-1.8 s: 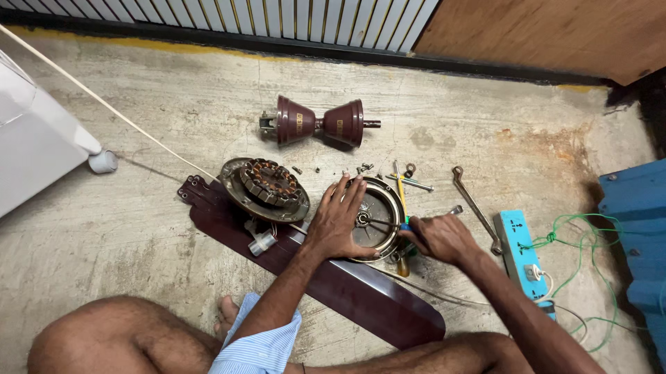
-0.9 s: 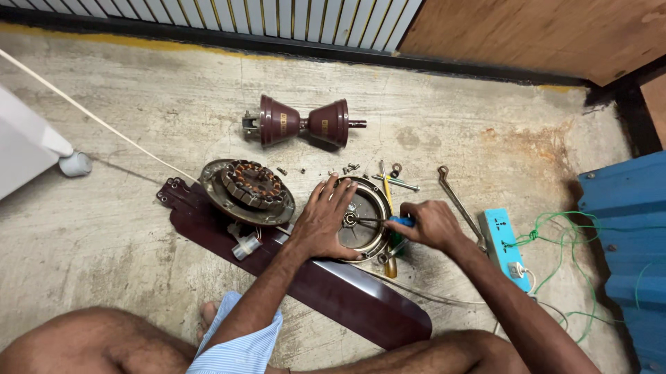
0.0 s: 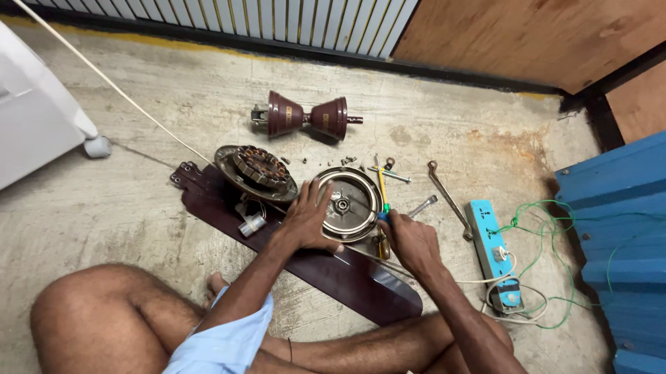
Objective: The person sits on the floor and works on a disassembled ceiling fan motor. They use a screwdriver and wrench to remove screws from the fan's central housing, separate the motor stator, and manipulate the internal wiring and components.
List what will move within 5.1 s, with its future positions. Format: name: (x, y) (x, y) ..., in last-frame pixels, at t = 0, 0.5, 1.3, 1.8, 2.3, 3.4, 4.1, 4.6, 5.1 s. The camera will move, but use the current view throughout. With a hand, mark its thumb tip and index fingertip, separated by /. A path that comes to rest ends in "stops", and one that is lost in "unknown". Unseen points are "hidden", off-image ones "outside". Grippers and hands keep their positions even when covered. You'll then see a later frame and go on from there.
blue-handled screwdriver: (381, 216) (373, 220) (372, 218) (376, 215) (368, 218) (423, 213) (429, 215) (420, 220) (403, 228)
left hand: (339, 253)/(328, 181) (342, 249)/(338, 174) (347, 242)/(355, 172) (356, 235)/(353, 166) (352, 235)/(349, 168) (360, 229)/(347, 193) (367, 234)/(355, 223) (368, 239)/(354, 224) (366, 242)/(354, 226)
right hand: (379, 223)/(392, 221) (373, 228)/(376, 218) (376, 228)/(371, 213) (382, 228)/(374, 209) (371, 231)/(368, 214) (420, 222)/(426, 212) (399, 223)/(403, 217) (428, 238)/(432, 225) (410, 239)/(414, 231)

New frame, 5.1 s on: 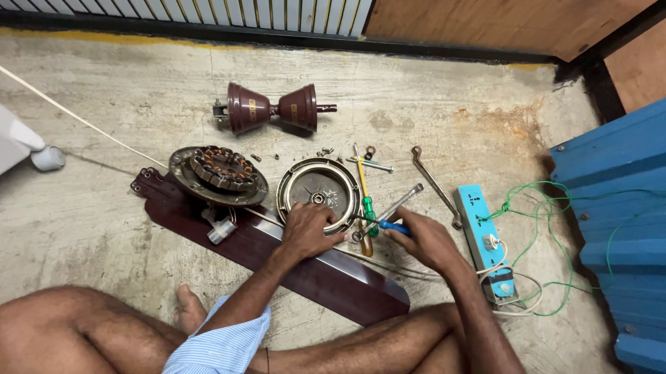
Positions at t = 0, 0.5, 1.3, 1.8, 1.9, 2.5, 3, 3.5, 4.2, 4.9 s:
blue-handled screwdriver: (382, 223) (388, 224) (408, 219) stops
round fan motor cover: (318, 198) (317, 195) (319, 197) (393, 185) (398, 185) (397, 182) (411, 202) (403, 179) (403, 179) (422, 203)
metal rotor ring: (318, 197) (317, 192) (247, 166) (295, 185) (309, 188) (314, 193) (318, 168) (364, 97) (372, 84) (389, 102)
left hand: (345, 239)/(333, 222) (339, 208)/(330, 201) (252, 155)/(241, 157) (297, 158)/(297, 169) (307, 153)/(306, 173) (296, 185)/(292, 187) (294, 166)/(290, 163) (349, 86)/(344, 96) (353, 83)/(346, 76) (386, 207)/(381, 191)
right hand: (389, 235)/(395, 225) (389, 236)/(391, 232) (333, 238)/(330, 227) (393, 217)/(398, 210) (393, 216)/(397, 208) (389, 217)/(392, 212) (406, 239)/(411, 231) (383, 107)/(380, 115) (384, 106)/(401, 95) (452, 210)/(467, 208)

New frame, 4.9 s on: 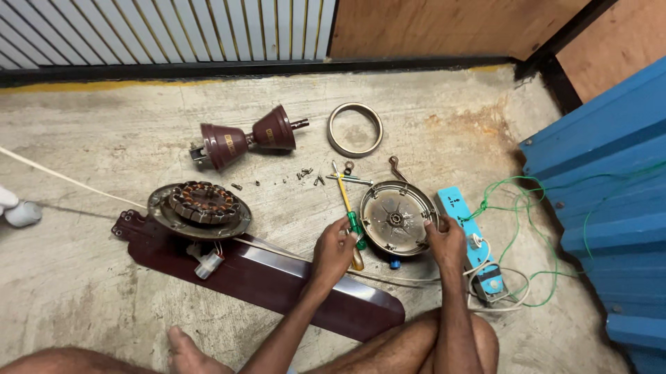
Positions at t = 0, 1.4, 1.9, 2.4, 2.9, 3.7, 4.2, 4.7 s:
blue-handled screwdriver: (394, 264) (394, 264) (394, 264) (394, 264) (394, 264) (398, 225) (401, 225) (321, 253)
round fan motor cover: (396, 219) (297, 219) (304, 220) (302, 217) (290, 227) (291, 230) stops
silver ring spanner: (360, 226) (360, 226) (360, 226) (360, 226) (360, 226) (376, 208) stops
left hand: (355, 235)/(349, 218) (276, 245)/(257, 217) (305, 264)/(291, 241) (235, 236)/(266, 214) (271, 243)/(268, 226) (267, 248)/(252, 228) (266, 236)/(253, 224) (279, 234)/(246, 229)
right hand: (428, 222)/(443, 217) (326, 238)/(327, 221) (351, 228)/(328, 216) (298, 266)/(292, 238) (302, 268)/(317, 221) (387, 233)/(403, 219) (399, 224)/(403, 220) (322, 263)/(323, 248)

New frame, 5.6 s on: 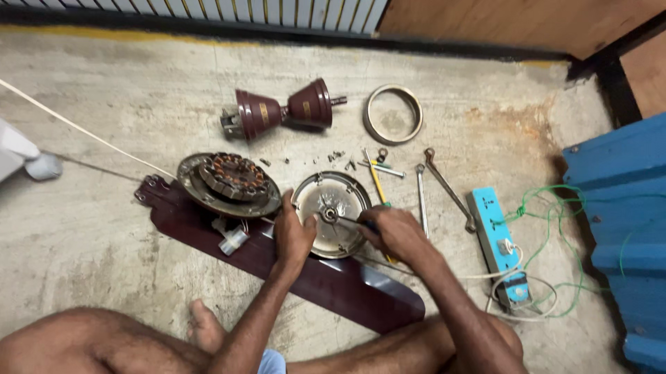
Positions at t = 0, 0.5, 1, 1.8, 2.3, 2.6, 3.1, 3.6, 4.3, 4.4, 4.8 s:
blue-handled screwdriver: (366, 223) (360, 215) (368, 223) (359, 232) (366, 222) (359, 232) (371, 212) (375, 208) (377, 212) (379, 202) (393, 204)
left hand: (314, 217)/(287, 192) (334, 184)/(327, 163) (332, 189)/(331, 169) (333, 196)/(329, 169) (333, 194)/(330, 171) (332, 193)/(328, 169) (333, 195)/(329, 170) (331, 192)/(328, 168) (330, 188)/(329, 164) (326, 192)/(325, 167) (328, 192)/(324, 168)
right hand: (360, 230)/(362, 221) (359, 223)/(363, 222) (383, 237)/(368, 224) (355, 244)/(356, 234) (376, 241)/(362, 220) (355, 242)/(354, 231) (377, 192)/(382, 199) (377, 185)/(389, 179) (375, 199)/(392, 163) (373, 199)/(392, 162) (386, 201)/(410, 162)

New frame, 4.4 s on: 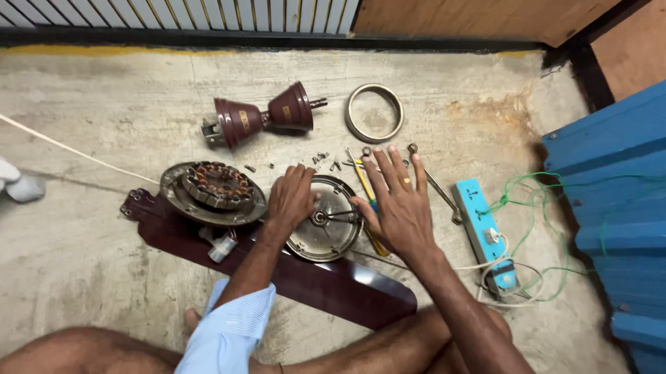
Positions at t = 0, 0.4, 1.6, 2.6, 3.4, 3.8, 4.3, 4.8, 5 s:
blue-handled screwdriver: (354, 213) (363, 212) (361, 232) (368, 233) (391, 182) stops
silver ring spanner: (405, 198) (405, 198) (405, 198) (405, 198) (411, 211) (433, 217) (402, 225) (405, 223) (414, 224)
left hand: (314, 202)/(310, 178) (315, 203)/(310, 179) (316, 200)/(314, 176) (316, 202)/(313, 182) (309, 192)/(300, 174) (304, 192)/(292, 176) stops
right hand: (355, 208)/(372, 169) (368, 209)/(390, 169) (361, 240)/(371, 212) (372, 259)/(384, 220) (409, 230)/(417, 221) (429, 248)/(435, 229) (405, 264)/(407, 235) (406, 255)/(412, 229) (413, 244)/(418, 228)

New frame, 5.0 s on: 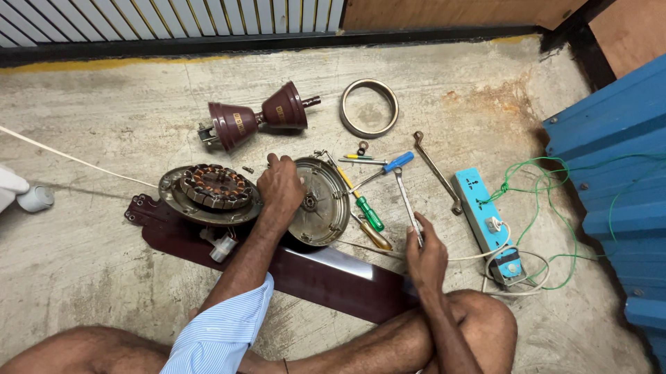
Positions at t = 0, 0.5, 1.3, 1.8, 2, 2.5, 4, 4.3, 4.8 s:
silver ring spanner: (410, 210) (364, 210) (406, 213) stops
short amber-handled screwdriver: (376, 237) (376, 237) (370, 231) (366, 227) (331, 219) (327, 212) (331, 206) stops
left hand: (301, 186)/(287, 168) (300, 189)/(287, 168) (306, 221)/(285, 164) (310, 219)/(288, 163) (310, 221)/(292, 165) (310, 222)/(293, 165) (307, 221)/(297, 166) stops
right hand: (411, 230)/(417, 215) (379, 229)/(381, 218) (361, 232)/(383, 211) (367, 230)/(367, 221) (333, 225)/(337, 218) (330, 218)/(335, 212) (332, 213)/(335, 210) (335, 208)/(337, 202) (335, 218)/(336, 209)

